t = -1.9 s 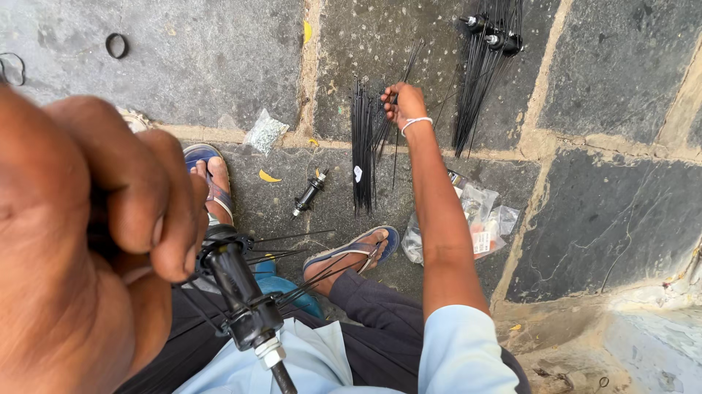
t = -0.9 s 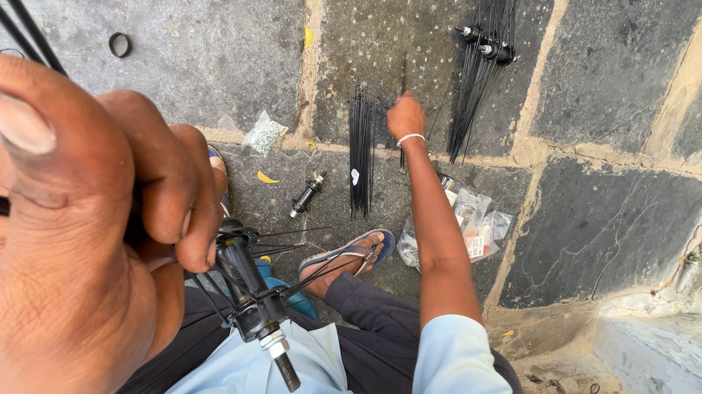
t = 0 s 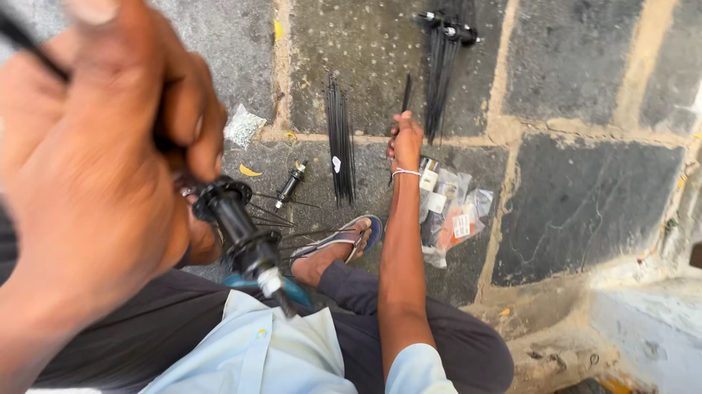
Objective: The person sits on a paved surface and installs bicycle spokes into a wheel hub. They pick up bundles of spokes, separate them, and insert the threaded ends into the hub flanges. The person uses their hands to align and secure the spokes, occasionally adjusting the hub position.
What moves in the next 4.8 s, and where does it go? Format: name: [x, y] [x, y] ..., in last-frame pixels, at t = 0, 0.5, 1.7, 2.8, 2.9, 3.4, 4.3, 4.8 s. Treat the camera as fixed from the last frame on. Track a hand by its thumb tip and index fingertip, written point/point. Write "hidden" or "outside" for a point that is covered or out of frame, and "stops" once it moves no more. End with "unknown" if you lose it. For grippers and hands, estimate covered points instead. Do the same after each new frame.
black wheel hub with spokes: [239, 228] [251, 286] [271, 237] [240, 277] [243, 276] [263, 274] [271, 262] [271, 245]
bundle of black spokes: [401, 126] [558, 176] outside outside outside outside outside outside
left hand: [106, 38]/[168, 139] [146, 58]/[206, 144] [10, 34]/[105, 111] [56, 134]/[157, 174] [57, 127]/[158, 170] [41, 120]/[153, 169] [37, 120]/[142, 166] [17, 109]/[126, 153]
right hand: [412, 114]/[399, 119] [524, 158]/[539, 147] outside outside outside/[366, 369] outside outside outside

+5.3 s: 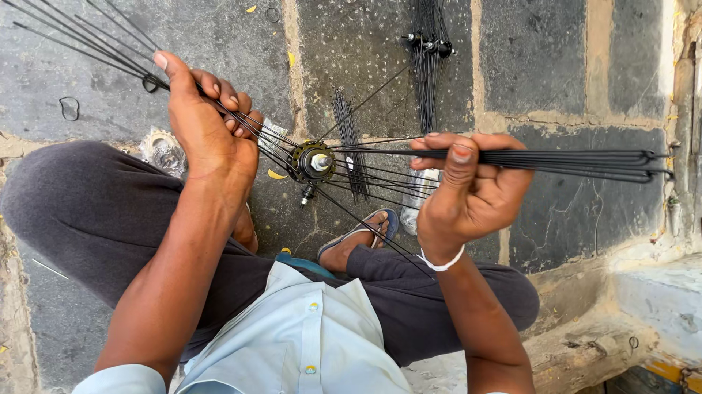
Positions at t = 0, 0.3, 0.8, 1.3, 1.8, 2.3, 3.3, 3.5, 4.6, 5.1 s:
black wheel hub with spokes: [313, 162] [312, 162] [313, 161] [315, 134] [328, 112] [327, 113] [320, 107] [317, 110] [304, 104] [309, 106]
bundle of black spokes: [510, 159] [513, 169] [522, 159] [521, 125] [520, 82] [507, 71] [516, 78] [524, 44] [602, 55] [613, 40]
left hand: [153, 56]/[209, 93] [152, 57]/[207, 91] [151, 59]/[206, 93] [133, 21]/[196, 60] [143, 5]/[209, 39] [142, 3]/[210, 40] [120, 6]/[198, 43] [125, 10]/[199, 44] [113, 2]/[200, 45] [114, 5]/[200, 43]
right hand: [465, 143]/[477, 140] [471, 151]/[484, 148] [463, 146]/[481, 142] [405, 78]/[404, 71] [523, 54]/[539, 66] [474, 42]/[494, 43] [482, 49]/[508, 62] [452, 34]/[479, 40] [532, 13]/[499, 30] outside

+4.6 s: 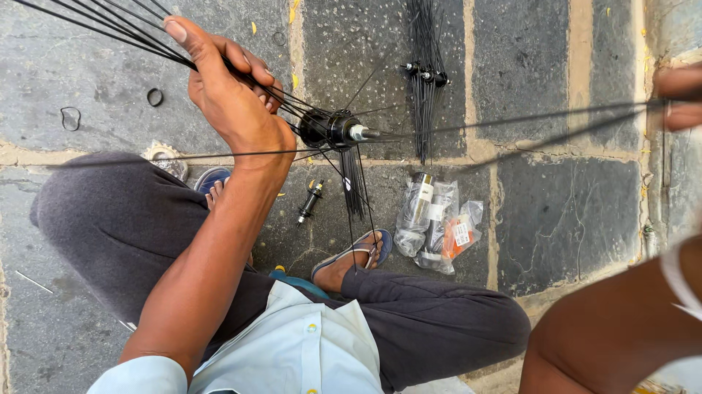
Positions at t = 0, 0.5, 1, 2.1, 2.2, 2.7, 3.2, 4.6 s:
black wheel hub with spokes: [329, 129] [333, 132] [337, 133] [345, 130] [345, 130] [343, 131] [343, 131] [337, 156]
bundle of black spokes: [625, 115] [615, 93] [597, 77] [515, 162] [514, 160] [514, 183] hidden [483, 241]
left hand: [162, 28]/[235, 69] [161, 30]/[233, 67] [167, 31]/[236, 68] [182, 35]/[248, 68] [182, 36]/[249, 69] [183, 38]/[249, 69] [187, 37]/[250, 70] [211, 43]/[264, 81]
right hand: [568, 76]/[531, 83] [682, 59]/[625, 57] outside/[613, 73] [496, 131]/[519, 152] [495, 129]/[520, 146] [496, 149]/[511, 162] [433, 158]/[418, 151] [489, 239]/[465, 198]

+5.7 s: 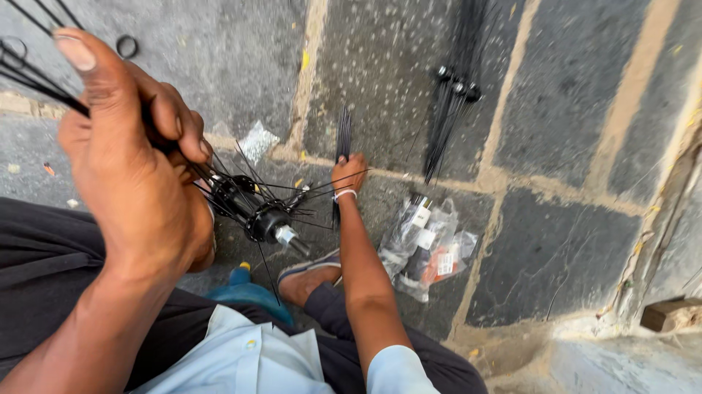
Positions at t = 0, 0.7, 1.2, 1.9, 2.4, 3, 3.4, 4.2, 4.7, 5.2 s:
black wheel hub with spokes: [250, 210] [266, 277] [290, 305] [279, 310] [289, 310] [296, 308] [300, 303] [303, 307] [300, 308] [294, 321]
small bunch of black spokes: [342, 170] [591, 284] outside outside outside outside outside outside outside outside
left hand: [77, 81]/[159, 150] [204, 72]/[238, 163] [241, 89]/[262, 180] [231, 91]/[257, 181] [243, 94]/[260, 187] [254, 94]/[261, 185] [241, 88]/[255, 180] [233, 85]/[254, 187] [232, 92]/[253, 186] [208, 99]/[240, 195]
right hand: [341, 152]/[351, 156] [537, 255]/[544, 240] outside/[460, 390] outside/[418, 374] outside/[398, 373] outside outside outside/[427, 391] outside/[408, 388] [387, 393]/[390, 370]

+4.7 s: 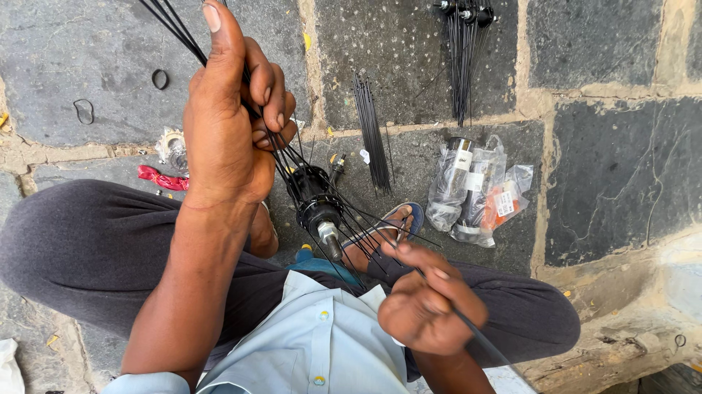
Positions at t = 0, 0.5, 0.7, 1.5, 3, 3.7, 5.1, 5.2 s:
black wheel hub with spokes: [314, 198] [308, 205] [303, 203] [298, 214] [296, 127] [309, 118] [327, 115] [325, 117]
small bunch of black spokes: hidden hidden hidden hidden hidden [449, 299] [442, 217] [509, 233]
left hand: [204, 6]/[251, 100] [186, 10]/[241, 106] [187, 8]/[240, 103] [203, 24]/[261, 108] [72, 30]/[149, 50] [88, 33]/[146, 54] [62, 33]/[155, 57] [64, 31]/[156, 59]
right hand: [429, 292]/[436, 269] [415, 275]/[414, 254] [400, 233]/[391, 213] [364, 255]/[367, 229] [536, 124]/[542, 113] [413, 260]/[453, 247] [411, 203]/[425, 192] [435, 219]/[448, 202]

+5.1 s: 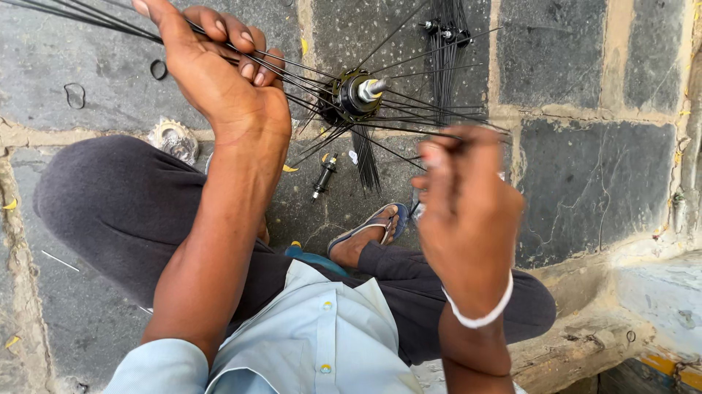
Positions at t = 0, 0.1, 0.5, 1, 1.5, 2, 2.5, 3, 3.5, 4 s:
black wheel hub with spokes: [351, 96] [349, 99] [349, 99] [349, 101] [348, 98] [347, 100] [335, 93] [335, 96] stops
small bunch of black spokes: [461, 159] [517, 161] [573, 233] [501, 126] [503, 121] [492, 115] [496, 109] [456, 103] [576, 138] [578, 148]
left hand: [140, 6]/[213, 34] [142, 5]/[212, 37] [136, 3]/[214, 34] outside/[217, 32] outside/[213, 31] outside/[212, 35] outside/[196, 34] outside/[201, 31] outside/[204, 33] outside/[200, 36]
right hand: [436, 148]/[446, 140] [458, 156]/[467, 144] [565, 212]/[574, 187] [461, 118]/[470, 117] [456, 115]/[463, 113] [453, 111]/[452, 111] [468, 105]/[466, 106] [425, 120]/[423, 118] [526, 116]/[543, 110] [508, 127]/[523, 122]

